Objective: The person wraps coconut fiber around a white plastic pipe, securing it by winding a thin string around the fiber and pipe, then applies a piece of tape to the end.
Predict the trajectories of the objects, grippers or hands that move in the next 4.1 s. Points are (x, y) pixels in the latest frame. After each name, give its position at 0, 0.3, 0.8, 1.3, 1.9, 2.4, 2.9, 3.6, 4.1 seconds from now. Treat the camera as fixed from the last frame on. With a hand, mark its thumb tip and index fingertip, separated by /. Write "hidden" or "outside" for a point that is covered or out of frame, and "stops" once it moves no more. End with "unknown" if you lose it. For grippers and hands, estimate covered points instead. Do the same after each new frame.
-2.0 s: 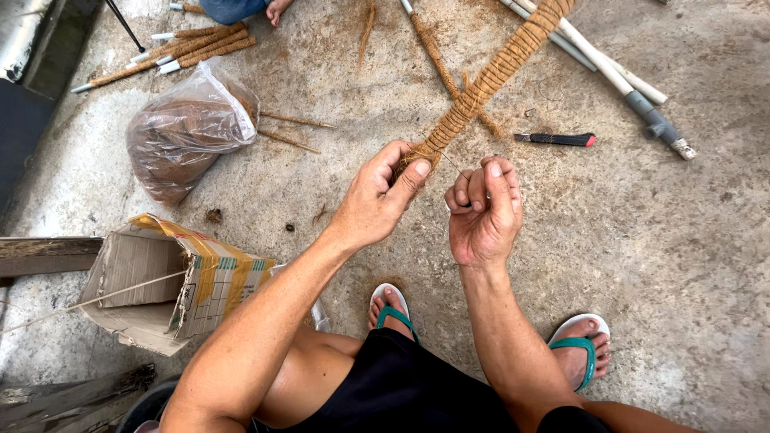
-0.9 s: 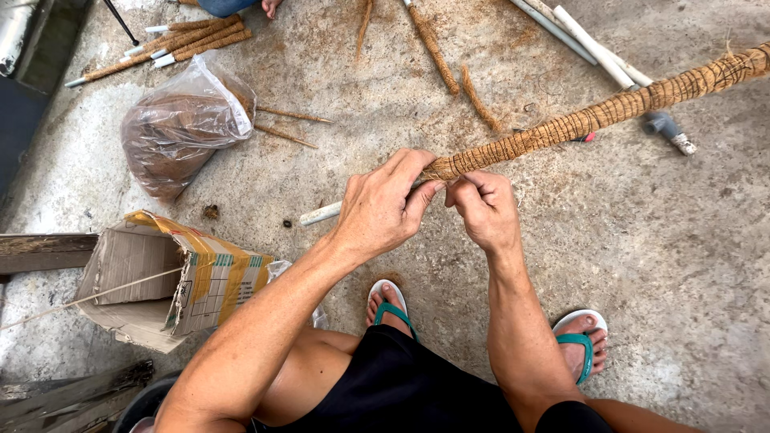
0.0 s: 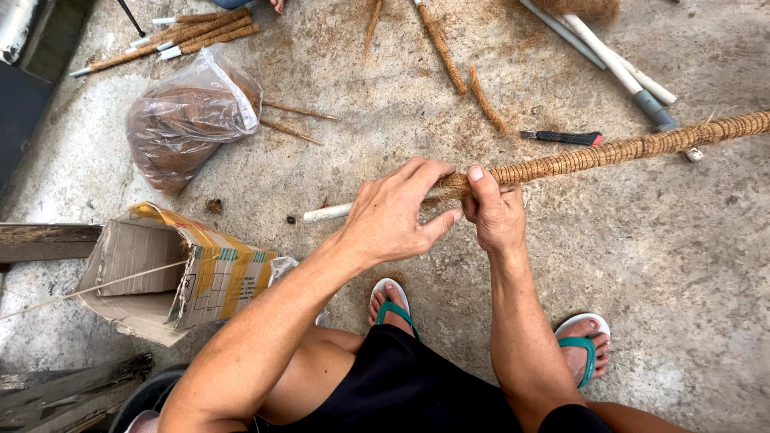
white pipe wrapped in coconut fiber: (556, 165) (560, 158) (559, 154) (563, 155) (553, 163) (583, 176) (579, 136) (421, 206) (333, 232)
left hand: (453, 216)/(450, 171) (395, 177)/(414, 146) (421, 182)/(422, 187) (400, 188)/(404, 171) (343, 138)/(321, 87) (448, 202)/(488, 159) (421, 174)/(435, 143) (364, 197)/(391, 187) (312, 206)/(305, 201)
right hand: (478, 168)/(475, 197) (474, 171)/(472, 201) (474, 172)/(471, 200) (479, 165)/(473, 193) (485, 161)/(480, 187) (500, 158)/(473, 193) (444, 150)/(433, 190) (390, 252)/(390, 215) (288, 233)/(284, 229)

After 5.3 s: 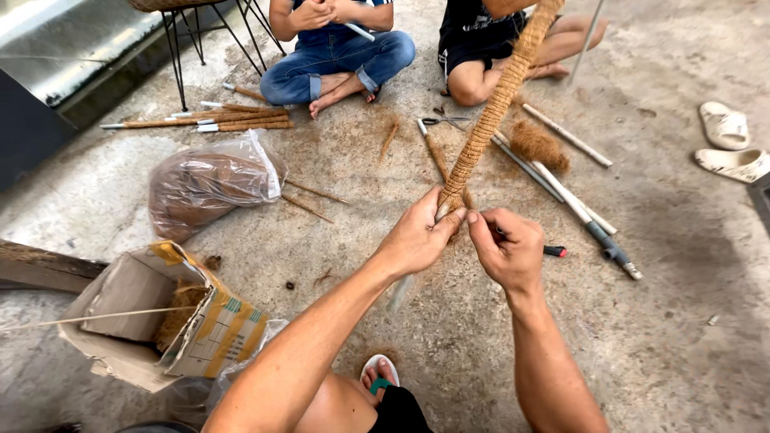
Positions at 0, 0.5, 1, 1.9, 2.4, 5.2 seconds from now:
white pipe wrapped in coconut fiber: (487, 123) (512, 144) (603, 231) (549, 185) (416, 198) (458, 198)
left hand: (461, 213)/(460, 207) (457, 216)/(475, 216) (526, 252)/(535, 228) (368, 231)/(370, 226) (362, 207)/(363, 195) unknown
right hand: (473, 214)/(476, 223) (493, 236)/(495, 245) (551, 240)/(548, 242) (548, 201)/(540, 207) (467, 255)/(471, 256) (492, 248)/(503, 254)

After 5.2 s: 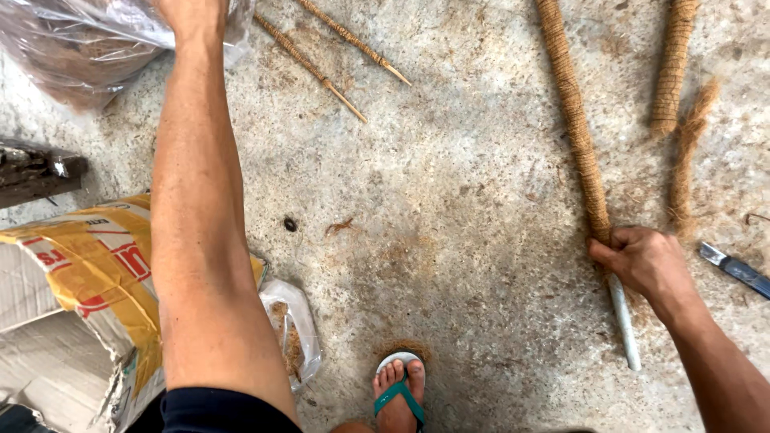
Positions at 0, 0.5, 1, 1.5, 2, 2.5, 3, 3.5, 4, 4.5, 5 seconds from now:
white pipe wrapped in coconut fiber: (584, 156) (594, 197) (572, 180) (572, 180) (572, 180) (572, 180) (572, 180) (580, 208) (579, 228) outside outside
small clump of coconut fiber: hidden (589, 170) (618, 240) (606, 230) (599, 230) (590, 219) (595, 218) (506, 143) (446, 154) stops
right hand: (595, 251)/(609, 264) (585, 252)/(608, 269) (591, 231)/(600, 264) (603, 226)/(597, 259) (605, 227)/(604, 262) (611, 227)/(610, 263) (610, 229)/(608, 262) (563, 256)/(593, 265) (564, 274)/(589, 287) (624, 379)/(615, 377) outside

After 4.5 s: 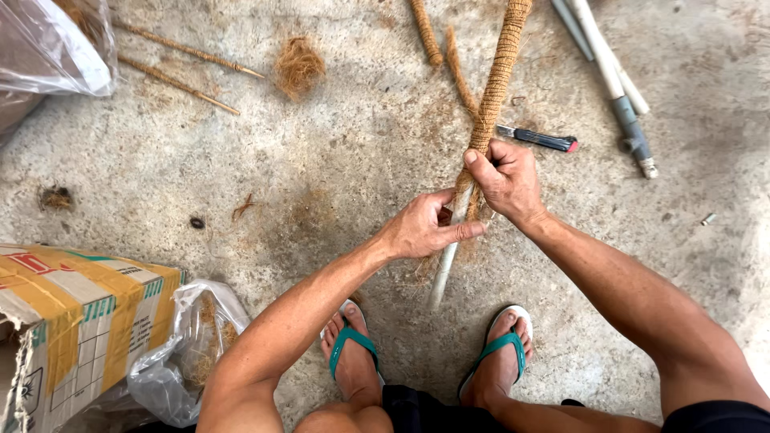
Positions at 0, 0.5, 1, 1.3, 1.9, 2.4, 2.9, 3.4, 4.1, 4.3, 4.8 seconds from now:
white pipe wrapped in coconut fiber: (486, 120) (516, 141) (561, 112) (671, 139) (686, 143) (682, 121) (689, 151) (675, 139) (691, 162) (681, 155) (672, 151)
left hand: (481, 232)/(464, 214) (492, 228)/(488, 209) (478, 217)/(467, 211) (487, 220)/(485, 198) (440, 159)/(446, 119) (519, 193)/(552, 175) (551, 207)/(565, 194) (509, 183)/(532, 174) (535, 224)/(566, 216) (517, 208)/(550, 207) (532, 212)/(536, 204)
right hand: (469, 155)/(474, 171) (538, 160)/(522, 195) (525, 183)/(523, 201) (524, 182)/(527, 199) (584, 142)/(575, 195) (561, 143)/(556, 174) (564, 158)/(550, 183) (552, 150)/(546, 183) (559, 160)/(545, 189) (557, 165)/(544, 190) (548, 162)/(543, 179)

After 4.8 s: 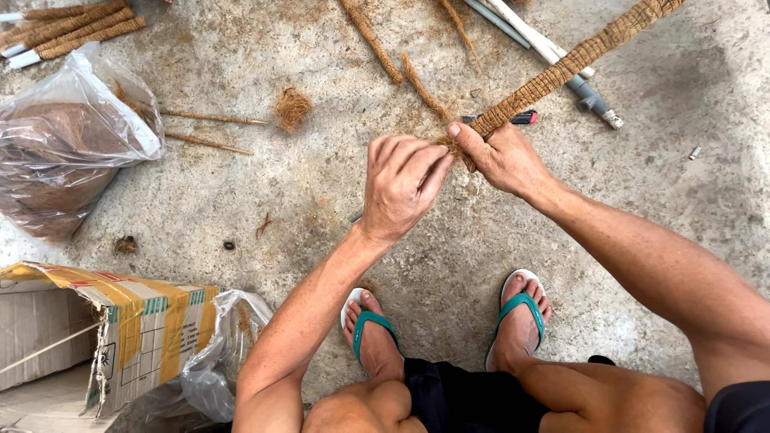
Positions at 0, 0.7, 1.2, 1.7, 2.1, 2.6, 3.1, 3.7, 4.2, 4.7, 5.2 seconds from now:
white pipe wrapped in coconut fiber: (535, 89) (537, 89) (533, 91) (502, 90) (493, 87) (504, 94) (479, 85) (488, 91) (488, 93) (488, 89) (504, 89)
left hand: (450, 165)/(444, 152) (449, 172)/(448, 154) (445, 164)/(439, 127) (436, 156)/(444, 145) (438, 152)/(438, 138) (442, 169)/(439, 159) (437, 159)/(428, 155) (441, 164)/(428, 160) (449, 178)/(436, 169) (450, 160)/(443, 154) (452, 168)/(436, 148)
right hand: (455, 129)/(473, 157) (455, 127)/(468, 155) (449, 140)/(470, 167) (466, 165)/(482, 177) (456, 153)/(490, 170) (453, 165)/(488, 178) (468, 134)/(489, 169) (456, 162)/(493, 174) (453, 156)/(483, 177) (452, 146)/(484, 166) (455, 139)/(465, 163)

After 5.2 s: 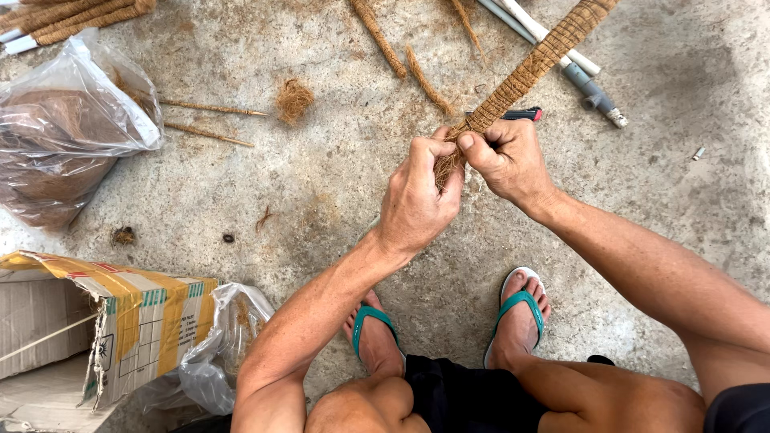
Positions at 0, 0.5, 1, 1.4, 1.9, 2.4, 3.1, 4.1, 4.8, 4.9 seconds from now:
white pipe wrapped in coconut fiber: (515, 88) (519, 90) (527, 89) (524, 92) (520, 92) (521, 93) (513, 96) (527, 117) (542, 117) (534, 118)
left hand: (460, 166)/(444, 146) (457, 166)/(450, 155) (457, 163)/(451, 162) (471, 179)/(459, 137) (471, 163)/(459, 111) (462, 164)/(465, 125) (446, 159)/(439, 121) (468, 206)/(472, 163) (464, 217)/(476, 201) (465, 213)/(476, 203)
right hand: (463, 137)/(472, 162) (464, 140)/(490, 171) (464, 135)/(467, 168) (469, 125)/(472, 162) (463, 130)/(478, 165) (461, 133)/(482, 165) (455, 132)/(478, 167) (446, 187)/(460, 187) (452, 200)/(461, 188) (448, 200)/(460, 189)

